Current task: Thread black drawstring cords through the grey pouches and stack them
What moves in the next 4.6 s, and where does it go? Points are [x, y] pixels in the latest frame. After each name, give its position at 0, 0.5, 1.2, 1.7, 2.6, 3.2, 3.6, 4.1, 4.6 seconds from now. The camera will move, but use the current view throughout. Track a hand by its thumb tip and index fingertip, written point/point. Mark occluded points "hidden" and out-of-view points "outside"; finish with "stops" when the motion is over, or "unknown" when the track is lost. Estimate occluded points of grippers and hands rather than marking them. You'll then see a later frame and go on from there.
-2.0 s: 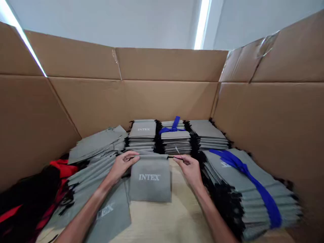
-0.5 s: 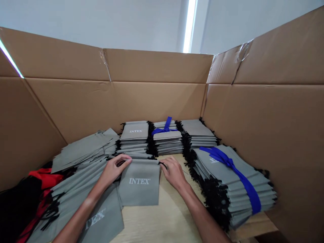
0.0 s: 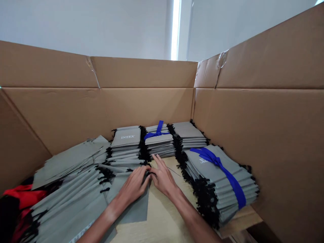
grey INTEX pouch: [132, 199] [131, 201] [132, 203] [132, 203] [132, 204] [131, 205] [131, 202] [130, 203] [129, 207]
black drawstring cord: [149, 171] [150, 173] [151, 174] [150, 175] [152, 178] [151, 175] [151, 179] [152, 179] [150, 175]
left hand: [149, 175]/[152, 171] [148, 174]/[149, 172] [145, 173]/[145, 168] [144, 172]/[143, 169] [146, 175]/[146, 172] [146, 175]/[147, 174] [146, 178]/[149, 180] stops
right hand: [152, 175]/[146, 172] [151, 177]/[145, 168] [146, 183]/[148, 157] [146, 171]/[159, 150] [155, 163]/[164, 151] [147, 178]/[145, 175] [148, 181]/[147, 180] [151, 181]/[149, 178] [150, 176]/[145, 172]

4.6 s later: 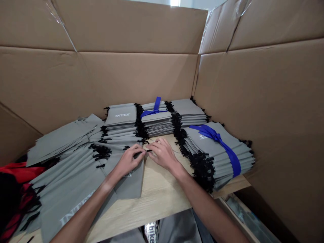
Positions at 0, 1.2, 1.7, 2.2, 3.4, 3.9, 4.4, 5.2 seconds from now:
black drawstring cord: [147, 151] [142, 148] [144, 149] [142, 149] [144, 146] [144, 145] [144, 145] [142, 147]
left hand: [145, 151]/[146, 156] [142, 148]/[144, 151] [142, 149]/[145, 150] [144, 149]/[139, 156] [141, 146]/[139, 147] [141, 148]/[143, 146] stops
right hand: [147, 152]/[143, 148] [143, 152]/[141, 157] [149, 145]/[147, 154] [138, 153]/[144, 150] [144, 150]/[144, 149] [145, 150]/[143, 148] [144, 150]/[143, 149] [143, 150]/[140, 151]

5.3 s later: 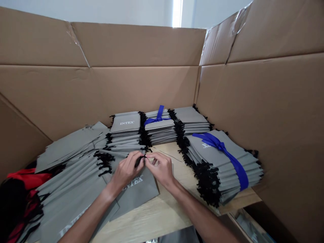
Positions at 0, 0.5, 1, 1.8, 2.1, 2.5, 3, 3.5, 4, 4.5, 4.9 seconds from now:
grey INTEX pouch: [134, 188] [131, 189] [129, 191] [131, 189] [131, 190] [128, 192] [132, 191] [132, 189] [134, 189] [134, 191] [133, 192]
left hand: [142, 158]/[144, 155] [142, 160]/[145, 160] [145, 162]/[147, 164] [144, 162]/[148, 160] [145, 161]/[148, 158] [143, 161]/[146, 159] [145, 159]/[145, 158] [144, 161]/[147, 157] [142, 159]/[144, 156] [143, 159]/[145, 156] [143, 161]/[146, 158]
right hand: [147, 158]/[144, 159] [148, 160]/[144, 160] [149, 166]/[148, 166] [151, 165]/[148, 162] [150, 163]/[147, 161] [148, 161]/[147, 160] [149, 162]/[147, 160] [150, 162]/[147, 161] [147, 160]/[145, 159] [148, 158]/[145, 156] [147, 161]/[146, 160]

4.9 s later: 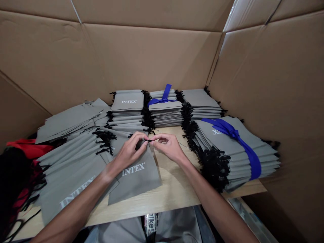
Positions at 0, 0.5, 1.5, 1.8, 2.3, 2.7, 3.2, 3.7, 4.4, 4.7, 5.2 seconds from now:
grey INTEX pouch: [134, 171] [135, 175] [130, 176] [132, 176] [136, 173] [135, 174] [135, 174] [130, 178] stops
left hand: [145, 142]/[149, 140] [148, 142]/[150, 141] [152, 139]/[150, 141] [152, 139]/[150, 142] [151, 144]/[154, 139] [150, 141]/[152, 139] [149, 140]/[150, 144] [151, 145]/[150, 151] [150, 142]/[148, 148] [151, 143]/[150, 147] [150, 143]/[150, 148]
right hand: [150, 142]/[149, 141] [151, 146]/[152, 145] [152, 141]/[150, 141] [151, 141]/[150, 140] [153, 141]/[152, 142] [158, 137]/[156, 138] [156, 137]/[154, 136] [148, 148]/[150, 147] [159, 144]/[155, 147] [154, 146]/[153, 150] [156, 146]/[155, 147]

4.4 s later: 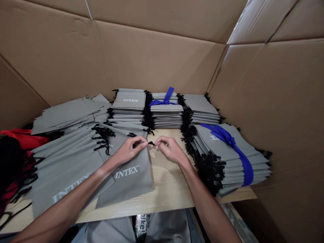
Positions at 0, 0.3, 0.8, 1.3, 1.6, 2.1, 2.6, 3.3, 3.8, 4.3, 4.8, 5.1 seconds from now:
grey INTEX pouch: [127, 175] [127, 175] [128, 175] [127, 175] [128, 174] [127, 175] [129, 173] [125, 156] [132, 166] [128, 166] stops
black drawstring cord: [151, 143] [151, 143] [152, 143] [152, 142] [151, 141] [150, 142] [152, 140] [162, 156] [153, 142] stops
right hand: [158, 145]/[154, 148] [153, 146]/[151, 150] [155, 146]/[154, 148] [157, 145]/[154, 146] [161, 142]/[160, 148] [152, 141]/[155, 151] [158, 138]/[155, 144] [152, 137]/[149, 140] [148, 143]/[144, 146] [146, 143]/[146, 147] [151, 142]/[152, 149] [152, 139]/[156, 150]

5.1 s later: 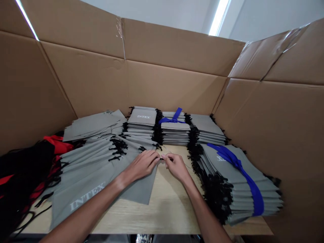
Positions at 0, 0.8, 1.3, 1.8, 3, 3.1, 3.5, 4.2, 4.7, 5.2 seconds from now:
grey INTEX pouch: [138, 181] [137, 179] [139, 177] [138, 176] [159, 165] [157, 163] [158, 179] [158, 187] [164, 195] [163, 195]
black drawstring cord: [164, 159] [163, 156] [163, 155] [162, 153] [180, 151] [179, 152] [185, 167] [187, 172] [189, 172] [190, 172]
left hand: [159, 159]/[159, 162] [158, 156]/[159, 159] [155, 153]/[154, 158] [153, 152]/[152, 157] [144, 146]/[140, 142] [144, 146]/[140, 143] [151, 154]/[147, 151] [151, 158]/[151, 159] [150, 165]/[151, 167] [149, 164]/[150, 167]
right hand: [162, 155]/[164, 165] [162, 157]/[163, 160] [164, 156]/[165, 158] [167, 153]/[168, 155] [169, 150]/[167, 150] [168, 150]/[168, 149] [156, 157]/[154, 153] [156, 158]/[153, 160] [153, 165]/[151, 167] [155, 165]/[152, 167]

